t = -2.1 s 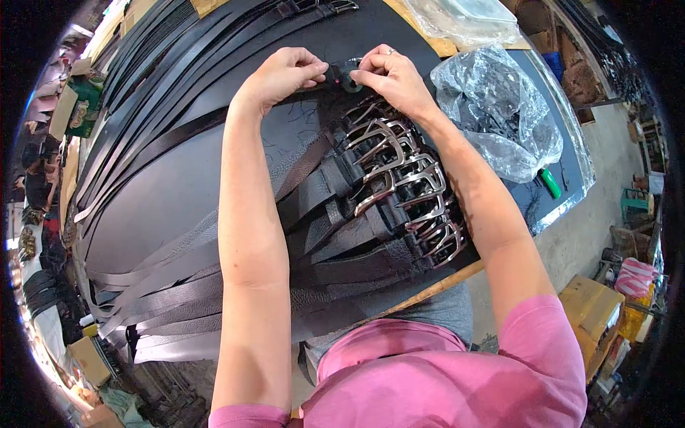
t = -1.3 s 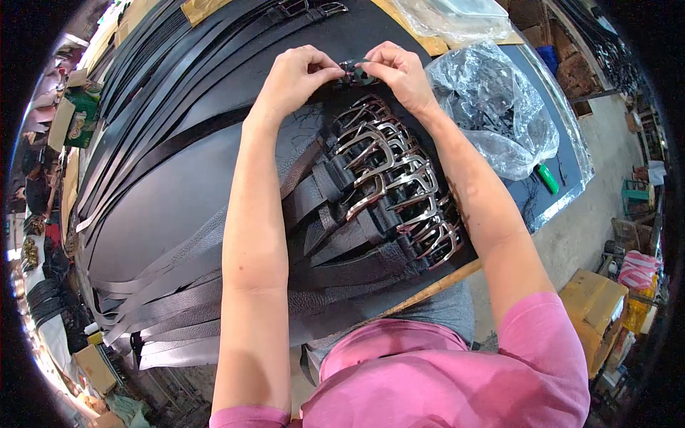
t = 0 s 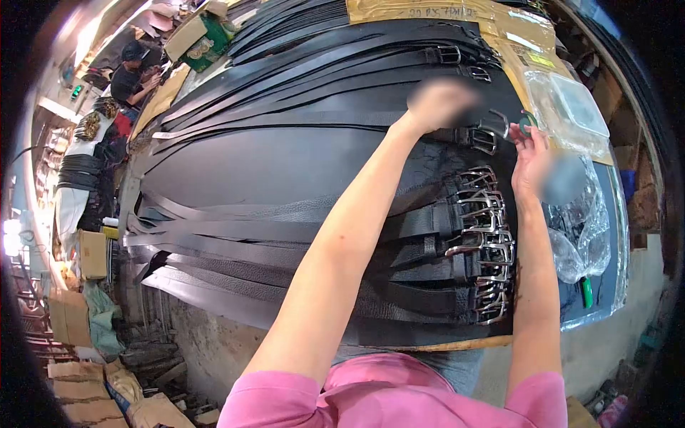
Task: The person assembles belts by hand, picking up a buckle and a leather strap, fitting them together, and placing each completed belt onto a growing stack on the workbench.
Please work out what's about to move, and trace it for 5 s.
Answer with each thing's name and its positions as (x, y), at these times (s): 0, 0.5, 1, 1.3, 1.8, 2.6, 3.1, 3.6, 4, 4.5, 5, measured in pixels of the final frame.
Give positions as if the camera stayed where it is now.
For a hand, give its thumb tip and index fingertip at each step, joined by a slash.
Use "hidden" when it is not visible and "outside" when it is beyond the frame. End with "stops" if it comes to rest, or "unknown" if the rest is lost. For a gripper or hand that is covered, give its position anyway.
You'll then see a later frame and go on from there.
green ring-shaped thread cutter: (528, 122) (522, 119) (516, 116) (497, 81) (482, 92) (477, 94) (496, 82) (487, 89) (486, 92) (485, 91) (493, 97)
black leather belt with buckle: (321, 118) (351, 117) stops
black leather belt with buckle: (316, 94) (335, 79) (351, 86) (349, 86) (359, 88) (365, 89) (370, 85) (371, 89) (368, 89) (366, 89) (372, 88)
left hand: (468, 100)/(471, 101) (459, 83)/(452, 66) (472, 102)/(466, 86) (472, 101)/(466, 92) (464, 86)/(463, 86) (459, 84)/(459, 88) (480, 82)/(476, 78) (470, 87)/(468, 86) (472, 86)/(469, 86) (472, 86)/(469, 86) (475, 92)/(476, 90)
right hand: (533, 128)/(524, 126) (534, 122)/(526, 124) (522, 122)/(518, 119) (504, 85)/(498, 91) (485, 94)/(489, 99) (480, 98)/(486, 102) (499, 84)/(500, 91) (490, 89)/(496, 97) (488, 90)/(495, 98) (488, 89)/(495, 95) (497, 96)/(501, 102)

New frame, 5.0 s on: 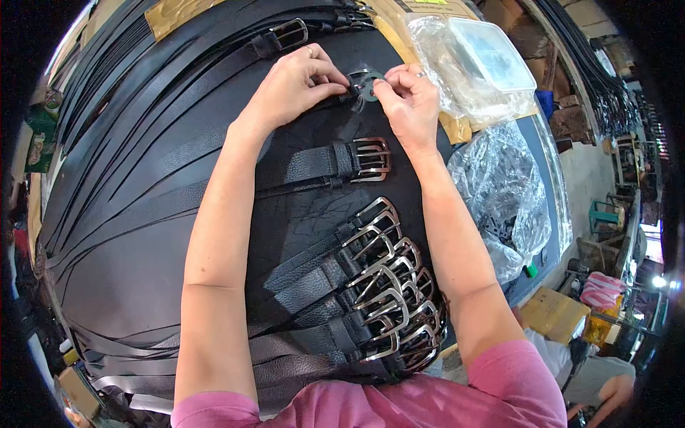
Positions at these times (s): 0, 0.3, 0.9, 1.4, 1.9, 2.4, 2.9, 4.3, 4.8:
green ring-shaped thread cutter: (369, 88) (366, 95) (364, 95) (336, 83) (335, 85) (335, 86) (538, 204) (467, 91) (358, 84)
black leather belt with buckle: (187, 153) (189, 152) (185, 154) (171, 162) (174, 161) (173, 162) (215, 157) (170, 168) (168, 171)
left hand: (338, 87)/(339, 82) (341, 89)/(336, 83) (339, 79)/(334, 73) (313, 77)/(314, 81) (312, 74)/(314, 78) (311, 71)/(313, 75) (339, 97)/(326, 76) (337, 87)/(330, 89) (334, 85)/(325, 92)
right hand: (376, 84)/(383, 91) (370, 90)/(380, 94) (366, 91)/(378, 94) (336, 81)/(351, 84) (335, 85)/(350, 86) (336, 84)/(350, 86) (553, 208)/(550, 195) (488, 109)/(471, 100) (365, 83)/(371, 91)

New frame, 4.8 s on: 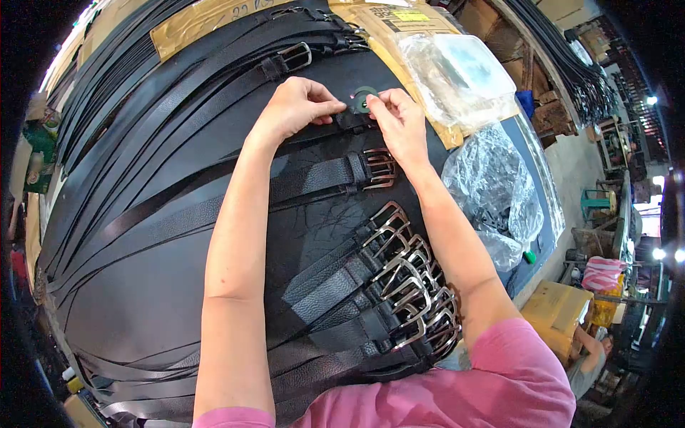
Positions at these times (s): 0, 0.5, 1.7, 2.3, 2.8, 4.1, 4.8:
green ring-shaped thread cutter: (363, 102) (352, 112) (379, 102) (371, 107) (368, 120) (382, 118) (393, 98)
black leather belt with buckle: (187, 186) (189, 186) (222, 168) (212, 171) (198, 181) (210, 175) (238, 165)
left hand: (342, 104)/(333, 110) (336, 102)/(331, 108) (354, 113)/(341, 108) (353, 110)/(344, 113) (344, 118)/(338, 118) (355, 114)/(350, 112) (354, 137)/(367, 106)
right hand: (369, 100)/(374, 107) (358, 109)/(364, 116) (384, 102)/(391, 107) (375, 106)/(384, 112) (372, 118)/(380, 122) (385, 114)/(393, 119) (401, 103)/(404, 110)

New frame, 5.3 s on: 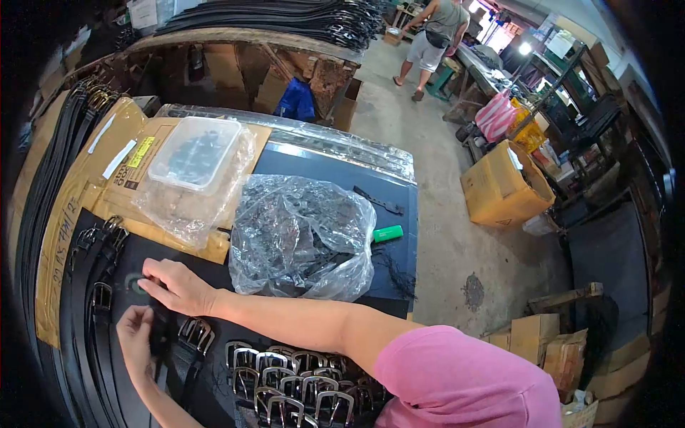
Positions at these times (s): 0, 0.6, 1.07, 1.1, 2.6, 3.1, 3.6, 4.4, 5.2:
green ring-shaped thread cutter: (135, 284) (136, 280) (142, 260) (143, 258) (145, 310) (147, 311) (141, 277) (141, 270) (146, 279)
black leather belt with buckle: (158, 369) (151, 420) stops
black leather belt with buckle: (104, 374) (109, 381) (132, 412) (128, 413) (122, 426) (123, 426) (122, 413) (120, 406) (123, 414)
left hand: (150, 311)/(152, 315) (106, 321)/(91, 315) (114, 308)/(114, 300) (118, 306)/(119, 299) (139, 329)/(139, 326) (138, 327)/(139, 325) (130, 300)/(130, 296) (138, 294)/(133, 290) (133, 303)/(133, 302)
right hand: (144, 283)/(153, 279) (143, 280)/(154, 277) (148, 252)/(150, 259) (148, 249)/(151, 257) (145, 309)/(149, 301) (147, 312)/(150, 302) (141, 275)/(151, 277) (141, 269)/(150, 272) (143, 292)/(150, 285)

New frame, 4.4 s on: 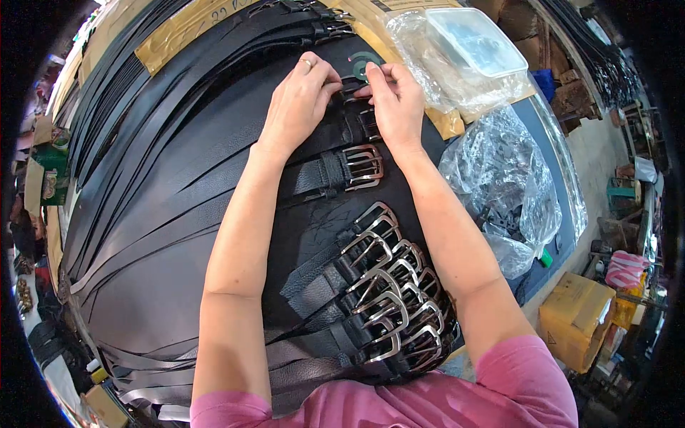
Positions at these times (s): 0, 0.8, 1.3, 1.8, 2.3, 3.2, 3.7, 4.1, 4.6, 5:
green ring-shaped thread cutter: (364, 67) (360, 79) (357, 86) (352, 94) (349, 95) (321, 93) (316, 92) (314, 95) (347, 80) (333, 85)
black leather belt with buckle: (193, 160) (184, 170) (185, 166) (185, 169) (183, 170) (177, 181) (177, 181) (178, 181) (189, 173) (189, 172)
left hand: (333, 83)/(332, 76) (314, 85)/(310, 85) (320, 94)/(323, 81) (320, 97)/(320, 91) (320, 95)/(319, 90) (296, 91)/(297, 91) (293, 85)/(294, 87) (290, 83)/(291, 84) (308, 95)/(300, 87) (307, 93)/(303, 89)
right hand: (368, 67)/(369, 78) (342, 86)/(354, 87) (359, 87)/(367, 92) (352, 94)/(360, 97) (349, 93)/(358, 96) (325, 91)/(340, 95) (315, 89)/(332, 91) (313, 91)/(330, 93) (349, 78)/(361, 87) (336, 82)/(349, 85)

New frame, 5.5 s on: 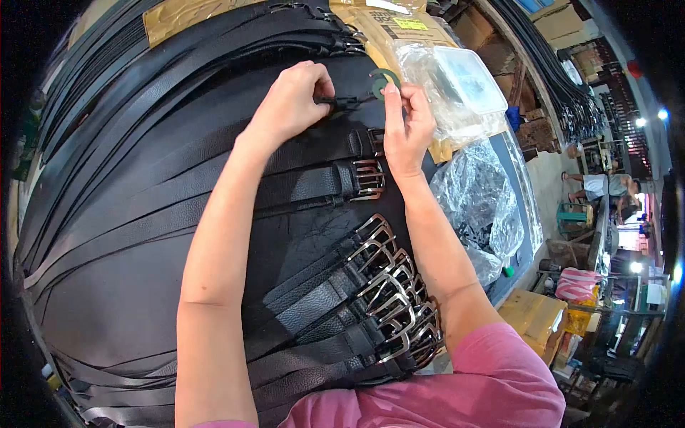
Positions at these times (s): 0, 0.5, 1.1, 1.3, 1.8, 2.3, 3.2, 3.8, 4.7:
green ring-shaped thread cutter: (384, 83) (388, 91) (365, 111) (364, 111) (369, 99) (349, 97) (372, 89) (384, 92) (356, 102)
black leather belt with buckle: (184, 157) (182, 157) (186, 154) (186, 154) (179, 159) (171, 163) (174, 162) (191, 152) (187, 155)
left hand: (329, 109)/(325, 91) (351, 123)/(352, 101) (343, 103)/(338, 100) (343, 102)/(338, 99) (311, 75)/(304, 79) (326, 83)/(315, 93) (328, 72)/(319, 84) (337, 87)/(324, 81) (340, 101)/(325, 102)
right hand: (389, 90)/(393, 96) (396, 90)/(391, 101) (370, 109)/(378, 116) (368, 110)/(375, 116) (372, 98)/(378, 107) (356, 98)/(363, 106) (382, 86)/(374, 98) (394, 88)/(385, 100) (361, 102)/(368, 110)

